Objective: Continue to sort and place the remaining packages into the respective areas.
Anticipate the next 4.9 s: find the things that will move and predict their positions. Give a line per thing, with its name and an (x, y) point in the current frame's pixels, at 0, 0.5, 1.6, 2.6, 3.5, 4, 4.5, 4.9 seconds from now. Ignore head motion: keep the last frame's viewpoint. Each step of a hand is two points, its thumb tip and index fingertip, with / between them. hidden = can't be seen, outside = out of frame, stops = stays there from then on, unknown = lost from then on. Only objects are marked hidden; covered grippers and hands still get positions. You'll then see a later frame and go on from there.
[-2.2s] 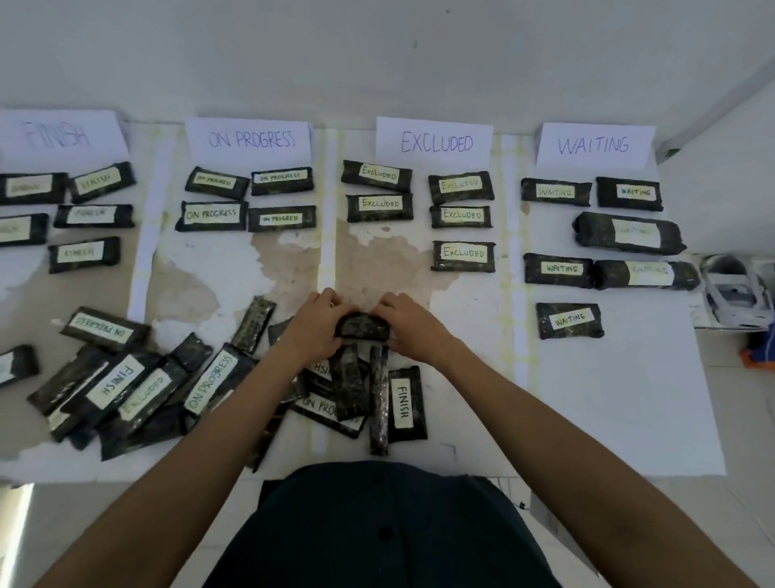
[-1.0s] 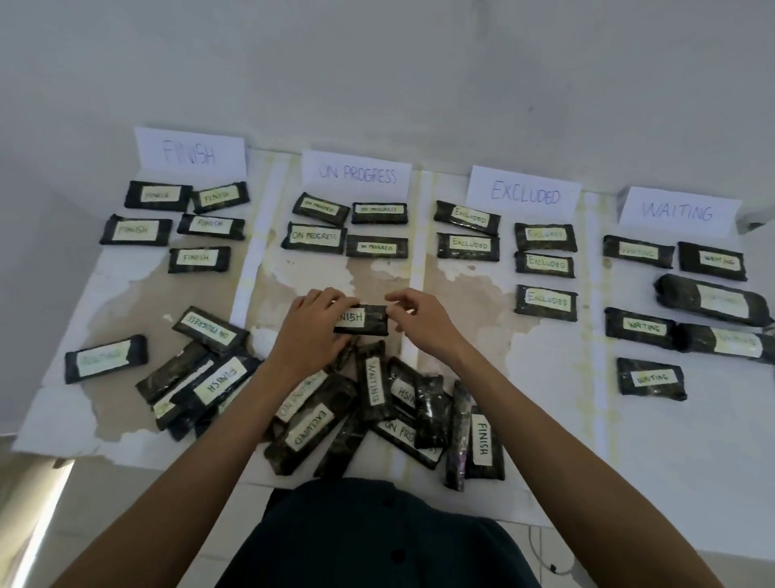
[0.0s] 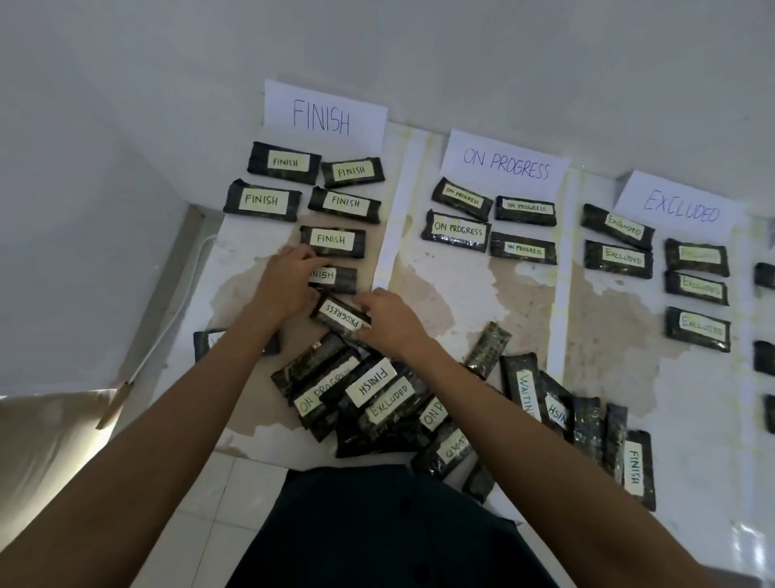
black ON PROGRESS package: (343, 316) (374, 308) (442, 273) stops
small black FINISH package: (488, 348) (488, 348) (487, 349) (501, 343) (398, 328) (320, 319) stops
wide black WAITING package: (216, 344) (216, 344) (216, 344) (216, 344) (216, 344) (241, 342) (251, 331) (264, 335)
left hand: (313, 293)/(326, 257) (333, 297)/(338, 269) (413, 268)/(432, 247) (489, 360)/(487, 326) (368, 340)/(368, 305) (248, 367)/(264, 323) (245, 355)/(251, 314) (264, 359)/(261, 313)
right hand: (352, 333)/(356, 299) (381, 322)/(387, 309) (497, 337)/(491, 310) (520, 371)/(526, 353) (409, 353)/(410, 321) (326, 340)/(327, 311) (319, 331)/(320, 305) (326, 337)/(322, 311)

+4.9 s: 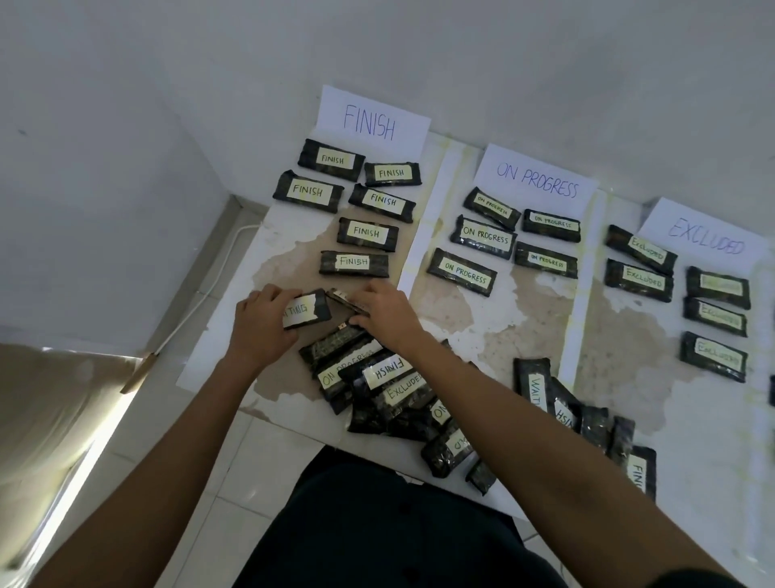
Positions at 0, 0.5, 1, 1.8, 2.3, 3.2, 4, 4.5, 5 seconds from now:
wide black WAITING package: (294, 312) (295, 314) (411, 328) (648, 390) (767, 475) outside stops
wide black FINISH package: (641, 474) (641, 474) (641, 474) (641, 474) (641, 474) (641, 474) (689, 481) (698, 453) (621, 404)
left hand: (294, 332)/(296, 290) (297, 337)/(296, 294) (410, 352)/(411, 301) (630, 407)/(653, 354) (732, 458)/(751, 424) (677, 462)/(690, 434) (679, 461)/(665, 434) (672, 437)/(671, 441) (588, 403)/(574, 373)
right hand: (352, 319)/(350, 295) (354, 313)/(350, 295) (424, 354)/(424, 304) (672, 423)/(680, 375) outside (739, 498)/(734, 458) (702, 477)/(705, 435) (689, 483)/(711, 423) (617, 437)/(620, 381)

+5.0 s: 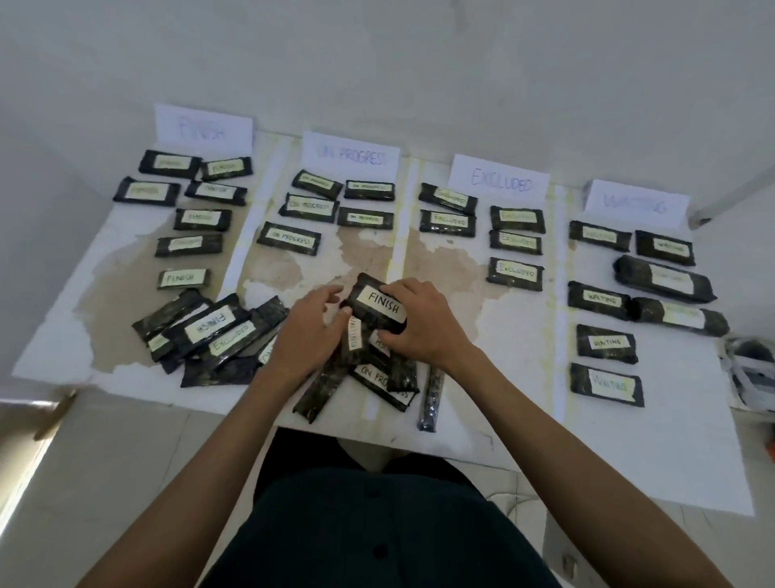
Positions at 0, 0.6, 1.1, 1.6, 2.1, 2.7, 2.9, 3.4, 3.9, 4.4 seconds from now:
wide black FINISH package: (380, 303) (196, 253) (108, 220) (126, 233) (133, 233) stops
long black FINISH package: (207, 326) (207, 326) (207, 326) (207, 326) (207, 326) (205, 320) (195, 290) (144, 287) (108, 280) (114, 274)
left hand: (346, 305)/(342, 286) (160, 290)/(157, 266) (93, 267)/(92, 248) (110, 272)/(112, 256) (147, 333)/(155, 312) (182, 330)/(191, 307) (176, 309)/(177, 293) (157, 290)/(153, 282) (100, 288)/(113, 262) (102, 282)/(119, 255)
right hand: (379, 331)/(383, 287) (197, 276)/(200, 241) (108, 241)/(113, 208) (129, 253)/(130, 222) (178, 304)/(173, 297) (213, 324)/(212, 312) (192, 293)/(195, 293) (161, 296)/(150, 300) (179, 309)/(169, 300) (187, 327)/(173, 305)

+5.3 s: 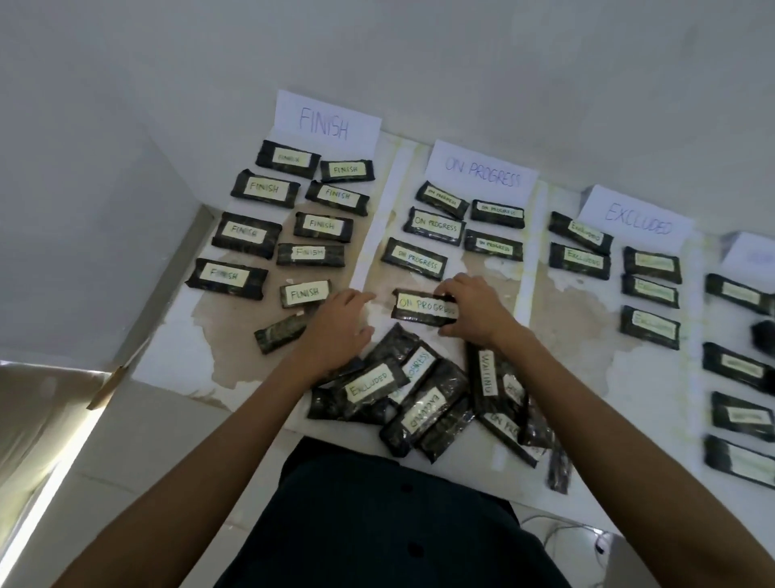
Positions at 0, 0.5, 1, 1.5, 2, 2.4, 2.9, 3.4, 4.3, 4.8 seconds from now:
black ON PROGRESS package with yellowish label: (426, 308) (473, 281) stops
black WAITING package: (486, 372) (486, 372) (488, 372) (529, 355) (628, 399) (765, 452) outside stops
thin black EXCLUDED package: (559, 467) (559, 467) (559, 467) (559, 467) (559, 467) (559, 467) (559, 467) (559, 467) (626, 423) (631, 410)
left hand: (371, 325)/(372, 293) (451, 323)/(453, 295) (495, 382)/(476, 328) (526, 347)/(509, 323) (609, 392)/(594, 351) (684, 431)/(684, 393) (695, 431)/(702, 397) (684, 435)/(688, 409) (633, 415)/(610, 376) (662, 398)/(653, 351)
right hand: (437, 330)/(436, 292) (480, 305)/(487, 270) (505, 350)/(502, 343) (530, 384)/(536, 339) (630, 428)/(634, 388) outside/(774, 442) outside outside (677, 455)/(670, 423) (700, 413)/(678, 393)

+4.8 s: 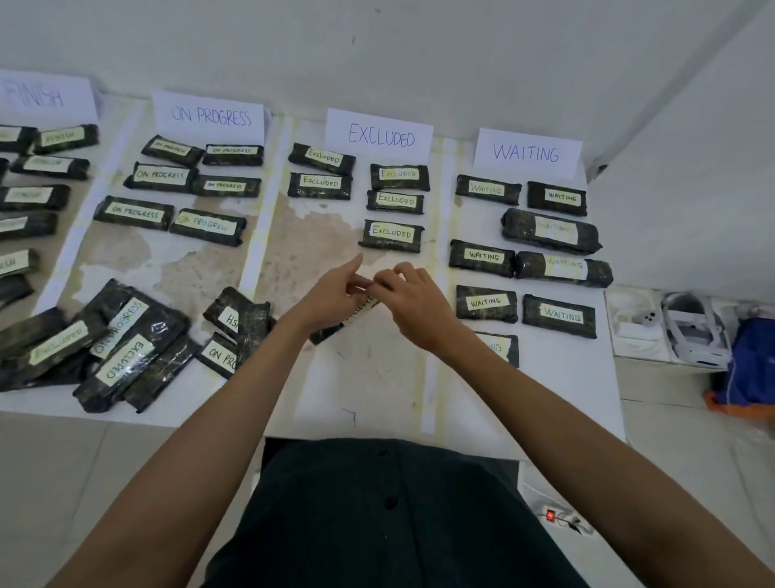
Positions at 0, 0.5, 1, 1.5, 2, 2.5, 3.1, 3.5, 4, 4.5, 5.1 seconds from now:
thin black EXCLUDED package: (348, 315) (395, 267) stops
small black WAITING package: (253, 333) (253, 333) (253, 333) (256, 318) (265, 302) (402, 339) (560, 356) stops
thick black FINISH package: (235, 318) (235, 318) (235, 318) (235, 318) (235, 318) (235, 318) (235, 318) (235, 318) (235, 318) (240, 321) (203, 281)
left hand: (364, 295)/(359, 252) (353, 269)/(360, 241) (317, 312)/(302, 277) (245, 330)/(258, 307) (261, 318)/(259, 302) (375, 351)/(376, 309) (431, 369)/(435, 326) (432, 359)/(440, 326) (296, 337)/(298, 308) (219, 338)/(226, 318) (198, 311)/(190, 283)
right hand: (405, 302)/(376, 287) (424, 283)/(422, 265) (396, 297)/(399, 270) (310, 307)/(309, 287) (250, 323)/(270, 286) (406, 365)/(408, 327) (577, 380)/(559, 352) (532, 364)/(529, 337) (355, 336)/(350, 313) (241, 332)/(258, 306) (182, 288)/(199, 289)

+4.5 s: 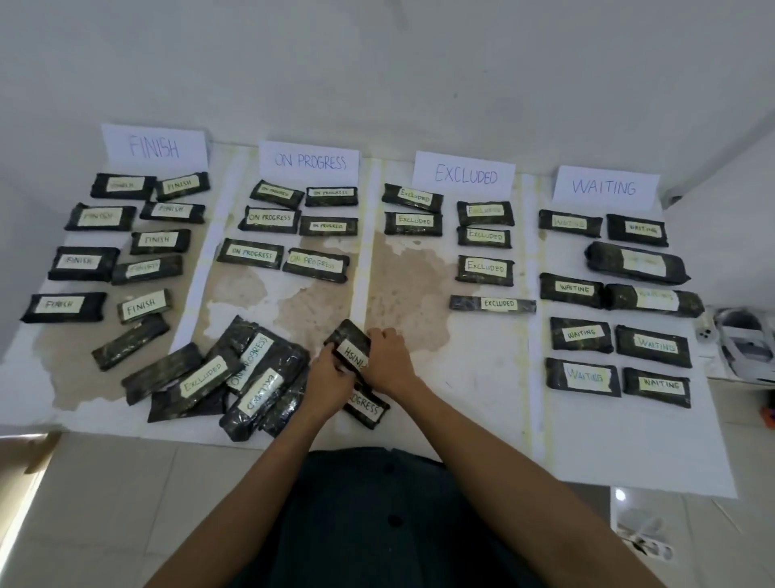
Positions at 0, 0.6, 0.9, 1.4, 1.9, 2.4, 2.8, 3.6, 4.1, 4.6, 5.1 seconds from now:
thick black FINISH package: (355, 353) (334, 319) (287, 335) (157, 348) (79, 363) (115, 351) (120, 347) (113, 348) stops
small black EXCLUDED package: (130, 342) (130, 342) (130, 342) (130, 342) (130, 342) (172, 357) (193, 357) (183, 347) (247, 321) (392, 276) (409, 267)
left hand: (346, 372)/(347, 352) (338, 349)/(325, 323) (288, 368)/(272, 324) (155, 375)/(141, 329) (58, 389)/(63, 342) (96, 370)/(103, 332) (105, 369)/(112, 328) (156, 357)/(161, 340) (202, 318)/(206, 301) (318, 291)/(329, 270) (369, 292)/(377, 265)
right hand: (361, 364)/(371, 339) (322, 328)/(329, 327) (296, 326)/(306, 316) (183, 312)/(185, 320) (143, 371)/(120, 338) (178, 367)/(172, 339) (207, 352)/(192, 336) (191, 363)/(189, 352) (257, 339)/(251, 318) (405, 292)/(401, 271) (426, 280)/(417, 266)

